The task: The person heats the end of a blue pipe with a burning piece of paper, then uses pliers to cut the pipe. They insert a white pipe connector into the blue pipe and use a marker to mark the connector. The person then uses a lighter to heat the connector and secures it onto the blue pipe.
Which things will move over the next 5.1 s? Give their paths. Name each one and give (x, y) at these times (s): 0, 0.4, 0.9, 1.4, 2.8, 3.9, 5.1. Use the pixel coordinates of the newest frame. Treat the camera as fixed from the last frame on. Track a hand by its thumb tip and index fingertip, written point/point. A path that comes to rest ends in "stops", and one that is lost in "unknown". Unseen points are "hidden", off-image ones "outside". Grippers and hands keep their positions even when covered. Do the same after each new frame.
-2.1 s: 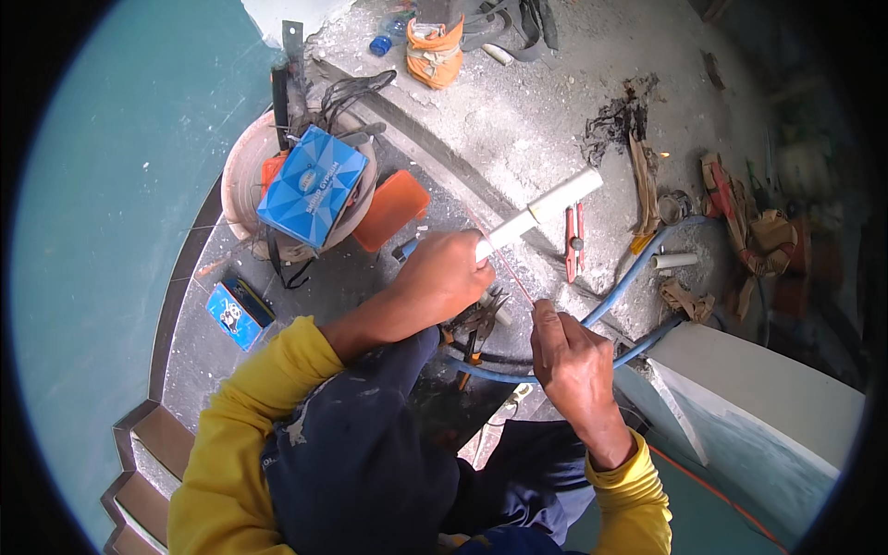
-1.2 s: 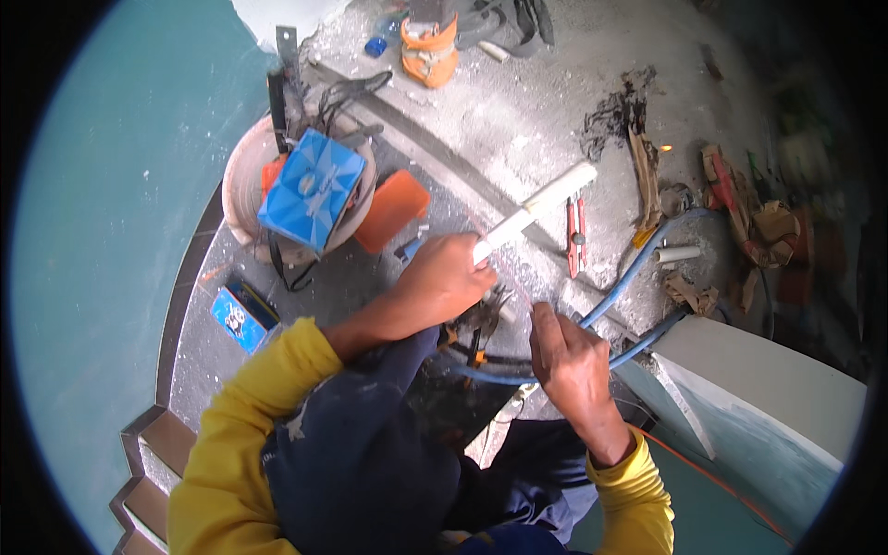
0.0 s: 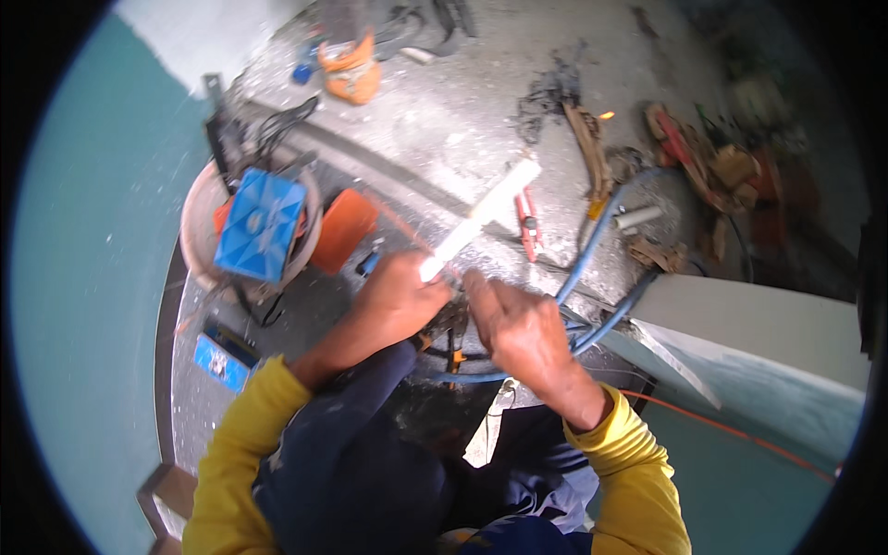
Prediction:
orange hacksaw blade: (420, 241) (446, 279) (412, 235) (450, 279) (428, 276) (405, 248) (426, 268)
long blue flexible pipe: (475, 377) (462, 381) (467, 382) (459, 386) (472, 392) (470, 390) (457, 386)
white pipe connector with scorched ring: (497, 201) (448, 186) (486, 200) (433, 177) (432, 190) (478, 213) (451, 203)
short plain white pipe piece: (431, 268) (404, 261) (427, 268) (394, 259) (394, 274) (422, 284) (405, 278)
left hand: (437, 282)/(433, 278) (409, 262)/(402, 263) (438, 287)/(427, 284) (407, 275)/(400, 279) (409, 293)/(398, 293) (435, 299)/(418, 303) (420, 295)/(404, 295)
right hand: (494, 317)/(483, 277) (509, 337)/(497, 300) (486, 311)/(472, 270) (511, 339)/(499, 305) (492, 323)/(482, 300) (471, 308)/(457, 279) (483, 324)/(474, 294)

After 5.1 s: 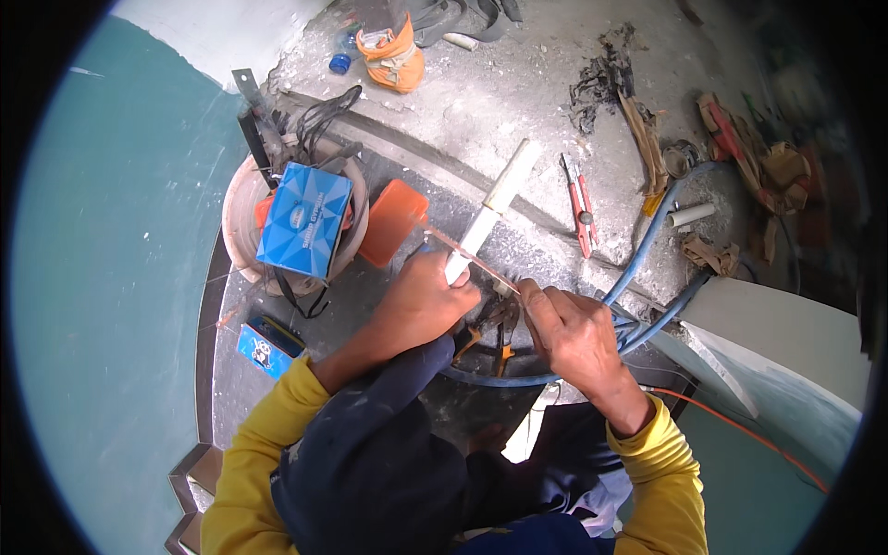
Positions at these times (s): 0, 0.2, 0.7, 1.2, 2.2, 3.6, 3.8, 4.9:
orange hacksaw blade: (477, 261) (466, 252) (506, 259) (533, 265) stops
long blue flexible pipe: (505, 382) (505, 383) (503, 370) (478, 368) (472, 373) (479, 358) (483, 359) (480, 404)
white pipe connector with scorched ring: (502, 191) (516, 204) (504, 251) (492, 298) (492, 298) (476, 200) (462, 228) (452, 267)
short plain white pipe piece: (455, 269) (465, 278) (456, 243) (459, 246) (468, 251) (400, 220) (394, 219) (520, 209)
left hand: (470, 286)/(454, 286) (476, 291)/(461, 290) (445, 243)/(426, 260) (406, 192)/(425, 187) (413, 266)/(426, 271) (397, 260)/(392, 249) (412, 256)/(404, 237) (397, 299)/(421, 306)
right hand: (535, 319)/(526, 288) (529, 310)/(517, 275) (553, 314)/(554, 304) (470, 336)/(475, 304) (461, 318)/(452, 318) (485, 226)/(495, 220) (459, 264)/(461, 263) (500, 154)/(497, 157)

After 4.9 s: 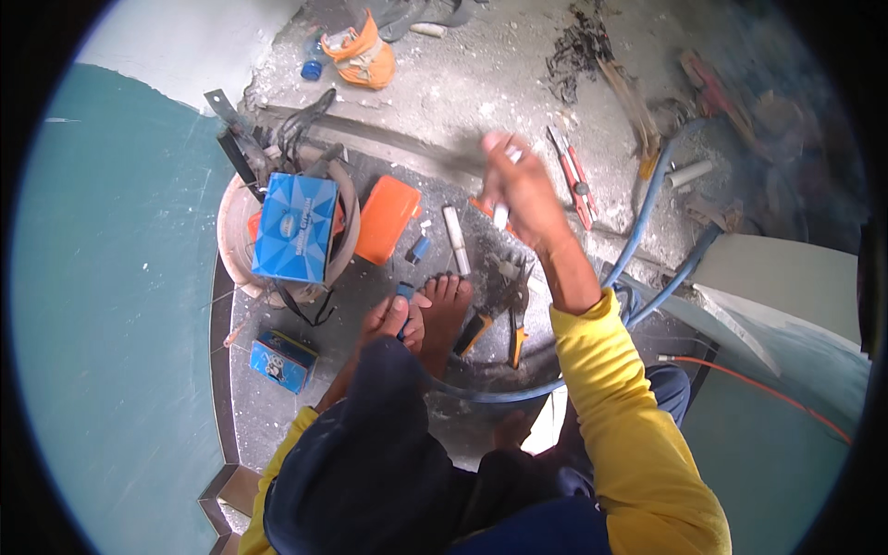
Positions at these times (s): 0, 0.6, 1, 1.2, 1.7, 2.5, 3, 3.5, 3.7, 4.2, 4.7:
long blue flexible pipe: (497, 397) (490, 372) (502, 361) (504, 366) (483, 358) (672, 431) (652, 477) (598, 478) (641, 471) (667, 495) (685, 497)
white pipe connector with scorched ring: (457, 240) (457, 240) (457, 240) (457, 240) (457, 240) (457, 240) (457, 240) (483, 269) (665, 356) (773, 508) (758, 514)
short plain white pipe piece: (505, 190) (436, 226) (430, 220) (427, 217) (419, 210) (761, 333) (504, 178) (445, 194) stops
left hand: (399, 301)/(425, 304) (409, 288)/(439, 268) (444, 277)/(469, 255) (446, 277)/(478, 265) (409, 282)/(439, 276) (689, 407)/(665, 378) (663, 421)/(607, 437) (528, 450)/(514, 438) (642, 457)/(607, 407) (683, 482)/(691, 444) (675, 513)/(696, 457)
right hand: (483, 140)/(481, 144) (442, 240)/(455, 218) (469, 265)/(474, 242) (453, 268)/(451, 241) (437, 229)/(445, 220) (766, 361)/(779, 317) (492, 246)/(499, 237) (488, 284)/(490, 263) (649, 369)/(663, 336) (753, 503)/(805, 456) (745, 506)/(777, 471)

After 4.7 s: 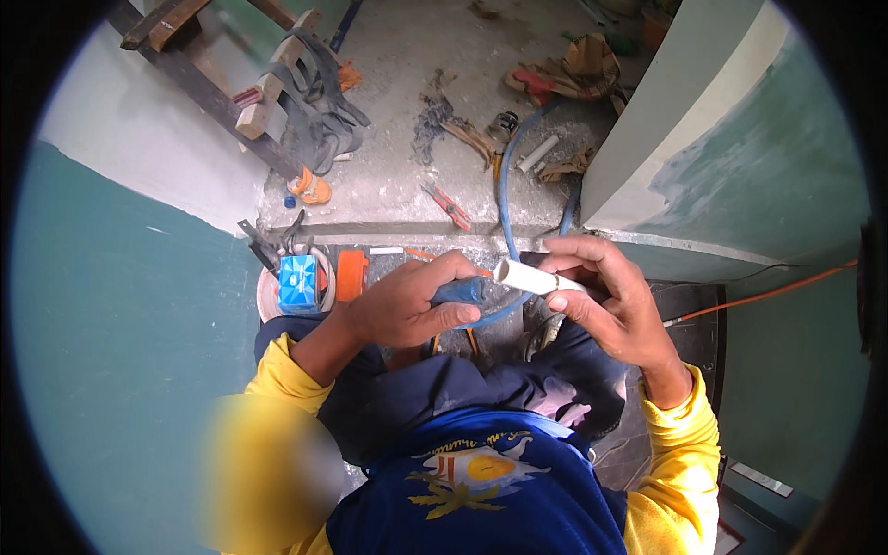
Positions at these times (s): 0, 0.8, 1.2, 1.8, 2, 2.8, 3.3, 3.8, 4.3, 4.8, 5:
long blue flexible pipe: (497, 315) (473, 303) (484, 309) (498, 310) (486, 307) (487, 315) (498, 299) (488, 290) (492, 324) (516, 303) (522, 321)
white pipe connector with scorched ring: (541, 282) (526, 298) (526, 303) (534, 304) (527, 304) (548, 270) (532, 294) (511, 284) (511, 268) (414, 159) (365, 177)
left hand: (475, 319)/(477, 281) (491, 329)/(488, 290) (500, 332)/(492, 298) (506, 333)/(497, 298) (502, 331)/(495, 303) (498, 292)/(501, 266) (504, 323)/(510, 296) (501, 304)/(491, 293) (495, 293)/(489, 280) (388, 181)/(426, 200) (340, 139)/(384, 144)
right hand: (557, 296)/(547, 248) (554, 321)/(547, 295) (569, 323)/(557, 305) (551, 326)/(549, 300) (553, 322)/(540, 291) (552, 291)/(550, 261) (546, 312)/(545, 279) (530, 299)/(535, 267) (496, 232)/(510, 232) (392, 251)/(402, 232) (379, 266)/(390, 251)

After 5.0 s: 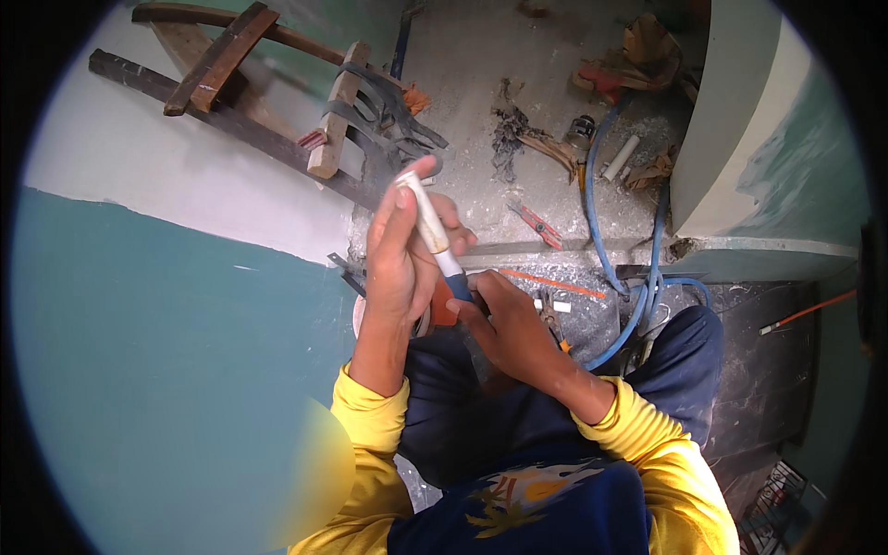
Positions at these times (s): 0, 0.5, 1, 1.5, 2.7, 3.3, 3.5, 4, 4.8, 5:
long blue flexible pipe: (605, 357) (597, 367) (596, 373) (594, 368) (559, 379) (557, 380) (555, 382) (555, 382) (613, 350) (613, 358)
white pipe connector with scorched ring: (429, 222) (419, 303) (428, 292) (432, 287) (503, 315) (500, 288) (505, 292) (431, 268) (448, 292) (441, 292)
left hand: (393, 188)/(442, 185) (343, 212)/(363, 254) (353, 208)/(376, 244) (365, 190)/(387, 226) (498, 324)/(502, 314) (524, 310)/(528, 305) (529, 316)/(534, 310) (411, 195)/(461, 204) (416, 224)/(460, 243) (407, 227)/(447, 246)
right hand: (457, 305)/(469, 289) (439, 333)/(439, 321) (451, 321)/(459, 298) (469, 327)/(455, 331) (523, 355)/(517, 344) (533, 348)/(522, 339) (534, 353)/(522, 343) (530, 355)/(518, 342) (514, 355)/(514, 343) (507, 354)/(507, 326)

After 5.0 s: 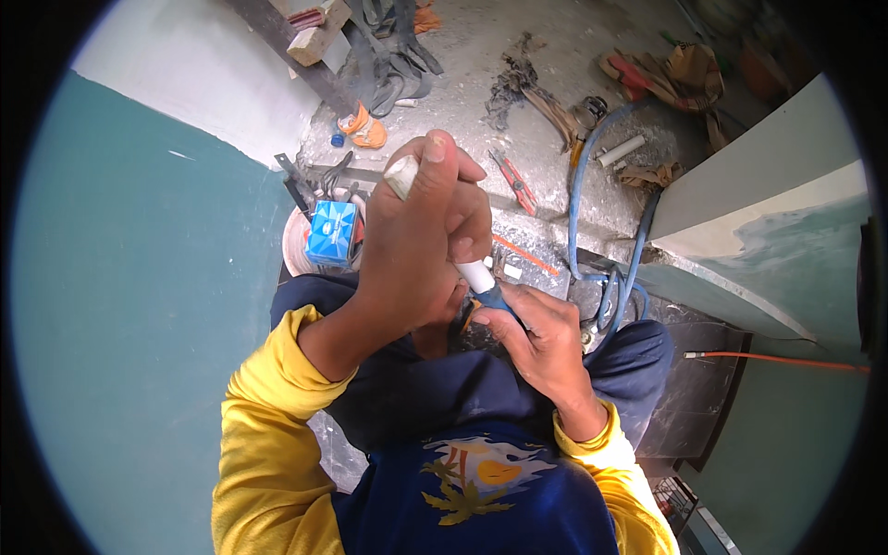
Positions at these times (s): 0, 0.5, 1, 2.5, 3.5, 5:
long blue flexible pipe: (597, 352) (588, 361) (589, 363) (583, 374) (580, 364) (484, 258)
white pipe connector with scorched ring: (444, 229) (440, 251) (453, 246) (445, 230) (429, 218) (443, 131)
left hand: (429, 132)/(465, 173) (394, 133)/(446, 196) (394, 121)/(439, 161) (421, 142)/(457, 179) (414, 123)/(443, 124) (445, 152)/(439, 147)
right hand: (480, 318)/(487, 286) (475, 322)/(476, 300) (478, 325)/(478, 295) (465, 293)/(488, 271) (440, 279)/(444, 259) (574, 168)/(577, 167)

